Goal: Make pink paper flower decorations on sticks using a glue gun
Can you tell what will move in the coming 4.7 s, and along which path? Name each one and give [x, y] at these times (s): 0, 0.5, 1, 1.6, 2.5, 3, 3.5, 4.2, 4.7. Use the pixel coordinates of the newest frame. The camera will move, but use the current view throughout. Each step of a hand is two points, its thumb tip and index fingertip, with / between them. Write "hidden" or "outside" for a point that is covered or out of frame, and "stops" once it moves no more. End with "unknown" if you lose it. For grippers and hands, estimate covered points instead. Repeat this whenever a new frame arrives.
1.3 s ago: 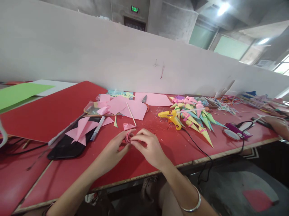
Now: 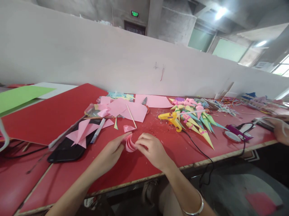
curled pink paper petals: [131, 144] [129, 142] [133, 143] [132, 143] [140, 136] [142, 134] stops
curled pink paper petals: [129, 128] [129, 128] [129, 128] [129, 128] [129, 128] [125, 126] [122, 124] [129, 140] [134, 135]
left hand: [126, 143]/[135, 136] [133, 145]/[133, 136] [134, 149]/[135, 144] [132, 147]/[135, 142] unknown
right hand: [134, 145]/[133, 150] [137, 146]/[134, 147] [140, 144]/[137, 144] [140, 143]/[138, 146] [147, 138]/[146, 141] [147, 137]/[147, 139] [144, 138]/[142, 141] [137, 144]/[132, 144] [135, 142]/[135, 146]

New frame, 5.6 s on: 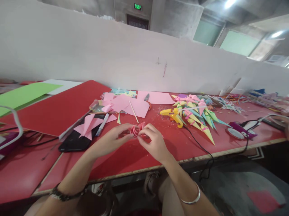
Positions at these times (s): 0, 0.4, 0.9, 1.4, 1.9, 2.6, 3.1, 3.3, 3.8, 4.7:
curled pink paper petals: [141, 127] [140, 128] [145, 126] [149, 124] [146, 131] [145, 131] [146, 129] stops
curled pink paper petals: [135, 130] [133, 132] [139, 129] [140, 129] [139, 129] [139, 131] [135, 130] [134, 127] [133, 125] [136, 122]
left hand: [134, 135]/[136, 135] [130, 137]/[138, 128] [129, 140]/[136, 129] [132, 133]/[134, 128] [133, 128]/[138, 126] [140, 127]/[140, 129] [136, 125]/[134, 130] [134, 120]/[133, 125] [130, 120]/[131, 121] [130, 117]/[128, 121]
right hand: [138, 136]/[136, 138] [139, 136]/[137, 137] [148, 129]/[146, 131] [153, 128]/[151, 129] [150, 133]/[148, 134] [149, 133]/[147, 132] [150, 133]/[147, 133] [151, 132]/[148, 132] [177, 119]/[178, 118] [176, 119]/[176, 115]

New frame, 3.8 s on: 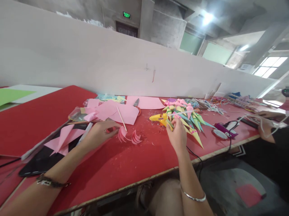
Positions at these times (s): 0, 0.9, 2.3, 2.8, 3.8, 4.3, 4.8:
curled pink paper petals: [122, 134] [125, 131] [126, 128] stops
yellow glue gun: [162, 119] [165, 115] [148, 122] [148, 122] [149, 121] [151, 120] [151, 120]
right hand: [168, 125]/[169, 123] [167, 125]/[168, 121] [145, 133]/[151, 134] [147, 133]/[151, 134] [150, 133]/[151, 133] [152, 132]/[153, 131] [153, 132]/[154, 130]

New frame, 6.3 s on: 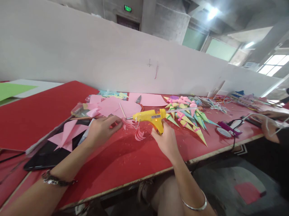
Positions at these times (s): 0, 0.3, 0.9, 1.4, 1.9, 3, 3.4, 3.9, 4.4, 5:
curled pink paper petals: [140, 135] [140, 135] [140, 135] [140, 135] [140, 135] [140, 135] [140, 135] [140, 135] [140, 135] [137, 141]
curled pink paper petals: [129, 124] [129, 123] [129, 123] [129, 125] [128, 125] [129, 125] [131, 124] [129, 127] [126, 138] [126, 138]
yellow glue gun: [154, 117] [153, 117] [154, 117] [153, 117] [157, 116] [154, 118] [154, 118] [160, 118] stops
left hand: [121, 121]/[117, 128] [120, 120]/[117, 127] [119, 121]/[119, 126] [120, 121]/[120, 127] [119, 122]/[118, 127] [120, 121]/[119, 127] [120, 121]/[121, 125] [120, 123]/[121, 126] [123, 131]/[124, 134] [124, 130]/[126, 133]
right hand: [154, 128]/[154, 127] [155, 128]/[154, 126] [156, 128]/[155, 126] [155, 128]/[156, 125] [151, 128]/[158, 128] [155, 130]/[156, 127] [156, 129]/[156, 125] [162, 127]/[162, 124] [153, 133]/[150, 130] [141, 139]/[136, 139]

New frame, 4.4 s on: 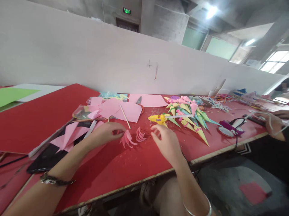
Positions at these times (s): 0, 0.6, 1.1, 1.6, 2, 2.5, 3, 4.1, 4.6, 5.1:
curled pink paper petals: [140, 136] [138, 143] [136, 143] [136, 143] [136, 143] [135, 140] [136, 135] [134, 135] stops
curled pink paper petals: [127, 139] [127, 139] [129, 143] [129, 143] [130, 143] [131, 140] [134, 131] [131, 133] stops
left hand: [124, 133]/[125, 136] [125, 131]/[127, 134] [130, 134]/[130, 137] [130, 134]/[131, 137] [131, 134]/[131, 137] [129, 132]/[133, 133] [128, 132]/[131, 120] [131, 139]/[135, 129] [131, 138]/[134, 124] [131, 139]/[136, 130]
right hand: [154, 134]/[151, 131] [142, 140]/[137, 141] [140, 140]/[135, 140] [140, 140]/[135, 140] [139, 141]/[136, 141] [142, 136]/[138, 137] [142, 134]/[138, 136] [140, 136]/[137, 138] stops

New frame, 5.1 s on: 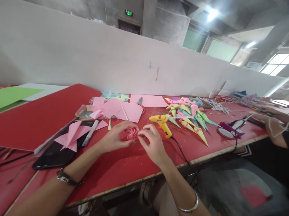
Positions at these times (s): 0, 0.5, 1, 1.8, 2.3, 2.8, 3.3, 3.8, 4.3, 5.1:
left hand: [132, 138]/[137, 130] [132, 138]/[136, 130] [133, 137]/[136, 127] [134, 139]/[133, 131] [135, 140]/[136, 124] [135, 138]/[136, 123] [133, 136]/[136, 124] [134, 139]/[137, 125] [130, 132]/[135, 127] [131, 130]/[135, 131]
right hand: [140, 136]/[136, 137] [141, 137]/[136, 132] [137, 142]/[135, 132] [133, 141]/[133, 130] [131, 142]/[133, 129] [131, 140]/[130, 135] [133, 136]/[129, 137] [134, 135]/[130, 136] [139, 133]/[135, 135] [141, 134]/[136, 135]

